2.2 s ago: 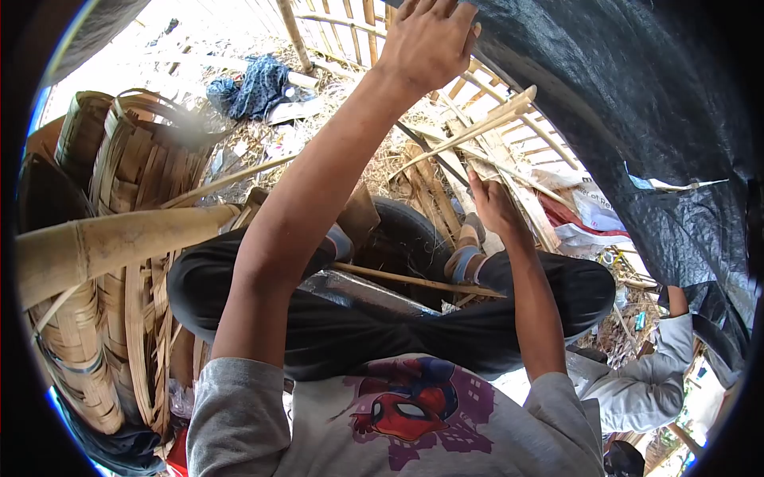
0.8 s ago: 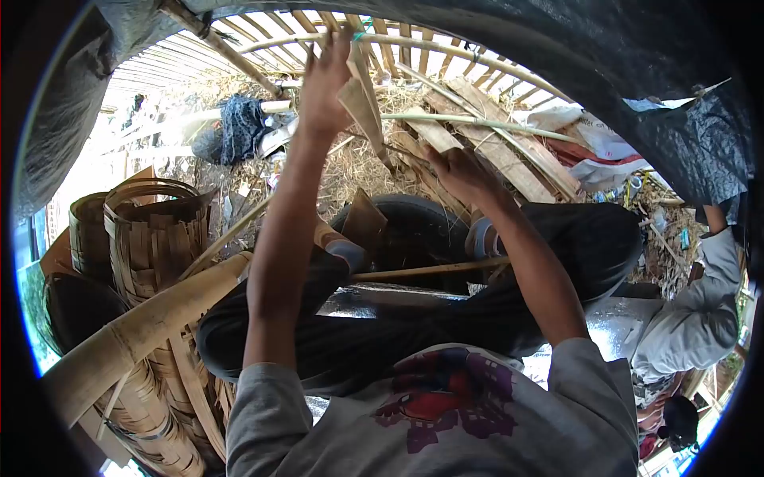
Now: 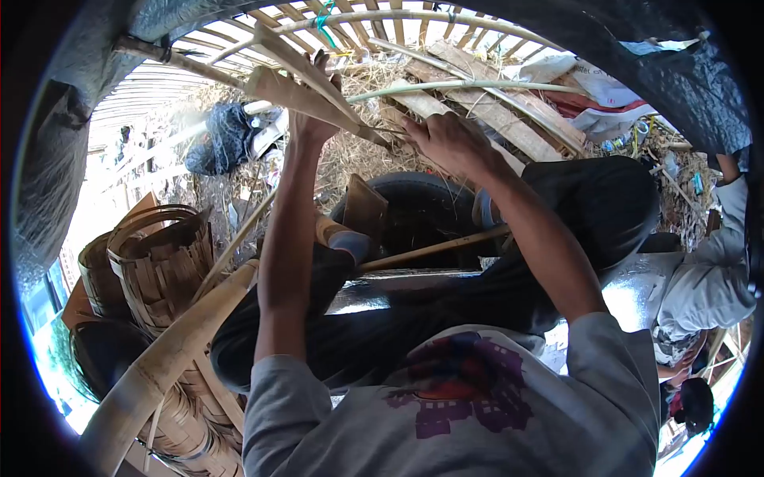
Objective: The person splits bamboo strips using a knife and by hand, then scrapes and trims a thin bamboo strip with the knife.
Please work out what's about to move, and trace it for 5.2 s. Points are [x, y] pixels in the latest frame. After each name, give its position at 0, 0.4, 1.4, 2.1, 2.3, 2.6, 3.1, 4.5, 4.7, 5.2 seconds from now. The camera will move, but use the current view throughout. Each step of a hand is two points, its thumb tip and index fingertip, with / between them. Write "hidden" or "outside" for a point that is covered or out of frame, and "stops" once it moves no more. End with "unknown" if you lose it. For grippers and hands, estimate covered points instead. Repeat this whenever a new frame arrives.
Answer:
split bamboo strip: [325, 101] [312, 118] [280, 127] [322, 93] [311, 63] [285, 75] [276, 128] [252, 145] [250, 127] [245, 119]
knife with dark handle: [400, 135] [400, 142] [377, 147] [355, 124] [341, 84] [330, 115] [346, 161] [368, 164] [373, 163] [363, 160]
left hand: [337, 79]/[323, 57] [311, 44]/[299, 18] [266, 70]/[266, 63] [216, 370]/[208, 361] [211, 366]/[204, 357] [214, 362]/[212, 354] [159, 166]/[152, 122] [170, 101]/[196, 64] [181, 81]/[212, 46] [168, 60]/[192, 29]
right hand: [404, 122]/[437, 151] [399, 137]/[423, 150] [367, 161]/[378, 152] [361, 142]/[372, 138] [344, 99]/[362, 101] [336, 137]/[351, 135] [355, 182]/[368, 178] [371, 183]/[387, 189] [373, 177]/[385, 177] [363, 180]/[377, 187]

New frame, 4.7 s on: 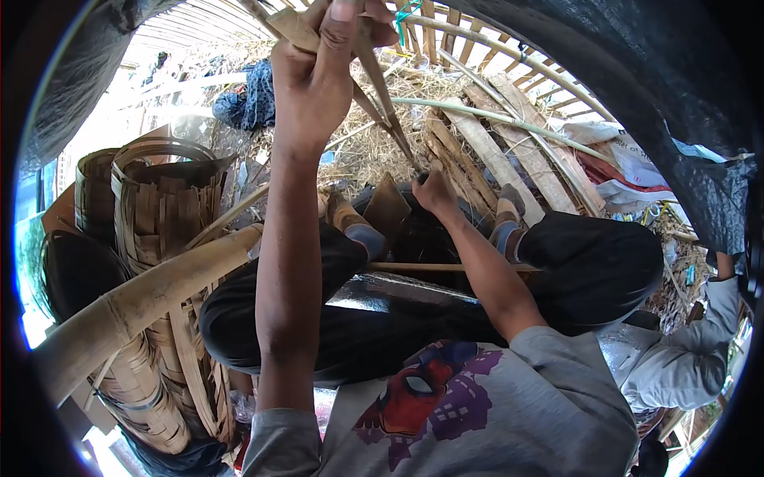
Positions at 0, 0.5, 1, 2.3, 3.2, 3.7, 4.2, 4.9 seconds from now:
split bamboo strip: [372, 86] [370, 76] [390, 69] hidden [319, 288] [372, 281] [395, 280] [417, 289]
knife with dark handle: [415, 168] [410, 162] [412, 150] hidden [436, 284] [424, 252] [439, 259] [441, 251]
left hand: [331, 1]/outside outside outside unknown

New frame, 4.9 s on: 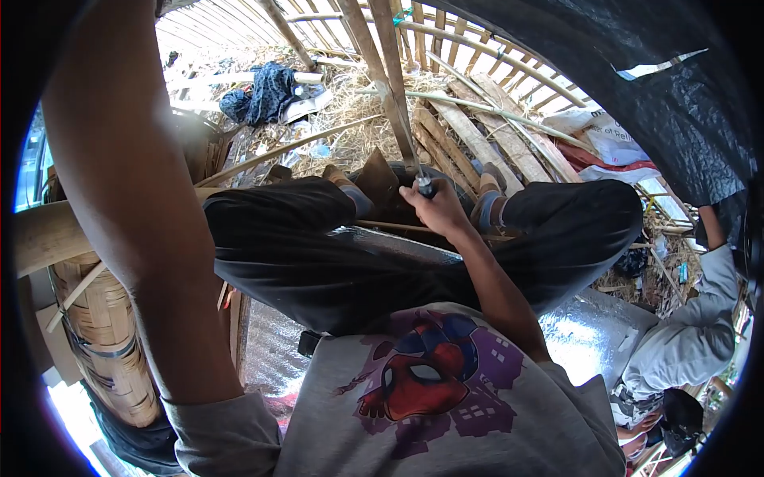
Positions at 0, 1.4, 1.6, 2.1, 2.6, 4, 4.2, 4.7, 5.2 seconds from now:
split bamboo strip: [387, 74] [398, 99] [397, 93] [399, 89] [401, 84] [414, 90] [419, 98] [441, 117] [423, 126]
knife with dark handle: [420, 173] [428, 182] [436, 178] [439, 172] [443, 166] [424, 168] [433, 170] [445, 162] [442, 174]
right hand: [404, 187]/[416, 205] [414, 207]/[432, 219] [423, 211]/[438, 214] unknown

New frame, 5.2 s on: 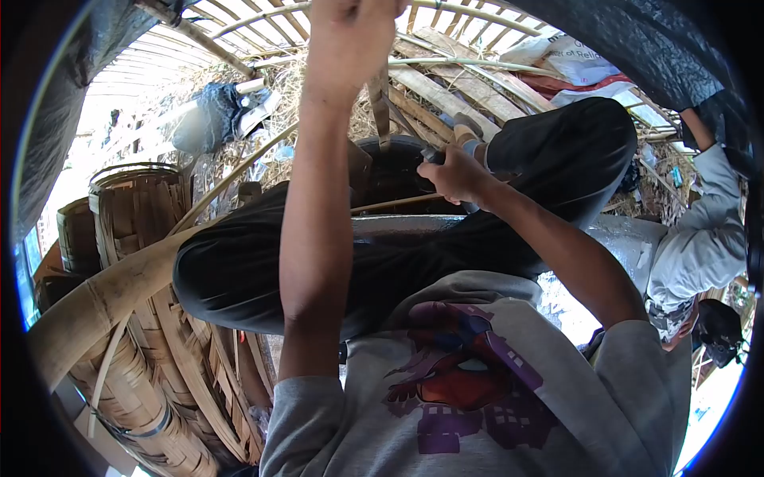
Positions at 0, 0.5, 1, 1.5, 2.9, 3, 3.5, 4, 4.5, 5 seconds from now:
split bamboo strip: [380, 89] outside [308, 55] [319, 48] [360, 64] [360, 68] [378, 66] [375, 48] stops
knife with dark handle: [415, 138] [398, 87] [391, 140] [378, 125] [403, 136] [399, 137] [409, 130] [406, 108] [401, 97] [409, 106]
right hand: [415, 167]/[435, 182] [450, 170]/[461, 177] [387, 154]/[400, 161] [395, 141]/[399, 135] [405, 150]/[416, 149] [399, 149]/[406, 147] [409, 140]/[418, 140] [422, 138]/[434, 138] [428, 117]/[434, 111] [428, 129]/[439, 121]

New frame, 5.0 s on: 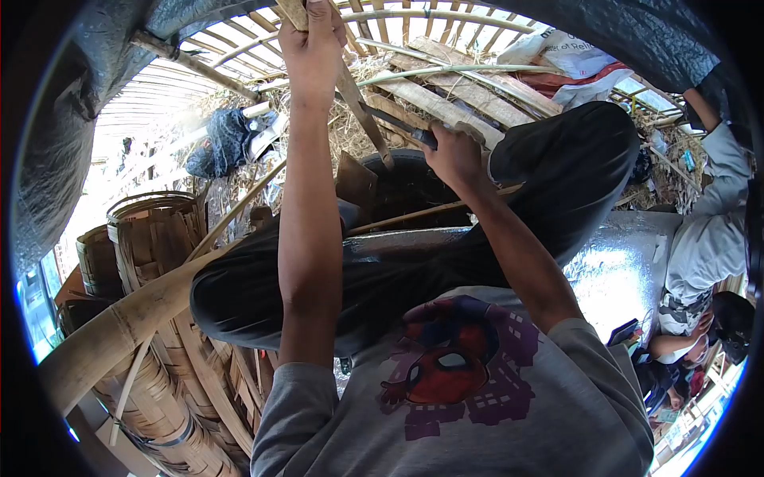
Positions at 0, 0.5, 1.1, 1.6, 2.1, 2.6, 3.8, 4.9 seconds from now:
split bamboo strip: [350, 86] [341, 120] [293, 83] [286, 108] [286, 112] [282, 105] [392, 52] [401, 50]
knife with dark handle: [400, 125] [385, 152] [399, 153] [392, 162] [390, 170] [402, 154] [401, 127] [407, 120]
left hand: outside/[325, 24] [325, 15]/[336, 36] outside [147, 36]/[202, 35] [137, 23]/outside [139, 61]/outside [348, 49]/[336, 30] [365, 66]/[351, 45]
right hand: [421, 145]/[431, 136] [403, 174]/[427, 175] [408, 164]/[424, 162] [393, 179]/[415, 195] [389, 183]/[405, 186] [414, 170]/[424, 174] [426, 128]/[445, 140] [419, 111]/[446, 127]

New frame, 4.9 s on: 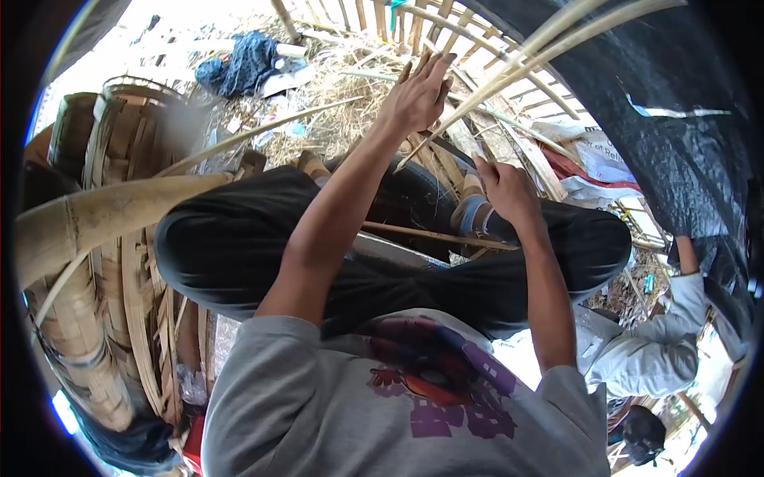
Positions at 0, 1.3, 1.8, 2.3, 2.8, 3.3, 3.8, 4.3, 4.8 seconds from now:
split bamboo strip: [489, 89] [517, 106] [518, 129] [473, 113] [469, 108] [487, 112] [459, 84] [482, 107] [442, 96]
knife with dark handle: [456, 153] [437, 167] [437, 179] [422, 179] [418, 191] [402, 183] [415, 179] [422, 162] [411, 175]
left hand: [446, 82]/[446, 54] [601, 29]/[599, 14] unknown
right hand: [475, 153]/[484, 176] [443, 194]/[456, 195] [442, 192]/[451, 188] [421, 193]/[429, 189] [401, 206]/[409, 218] [393, 193]/[394, 204] [405, 187]/[412, 200] [410, 190]/[425, 204] [406, 188]/[411, 195]

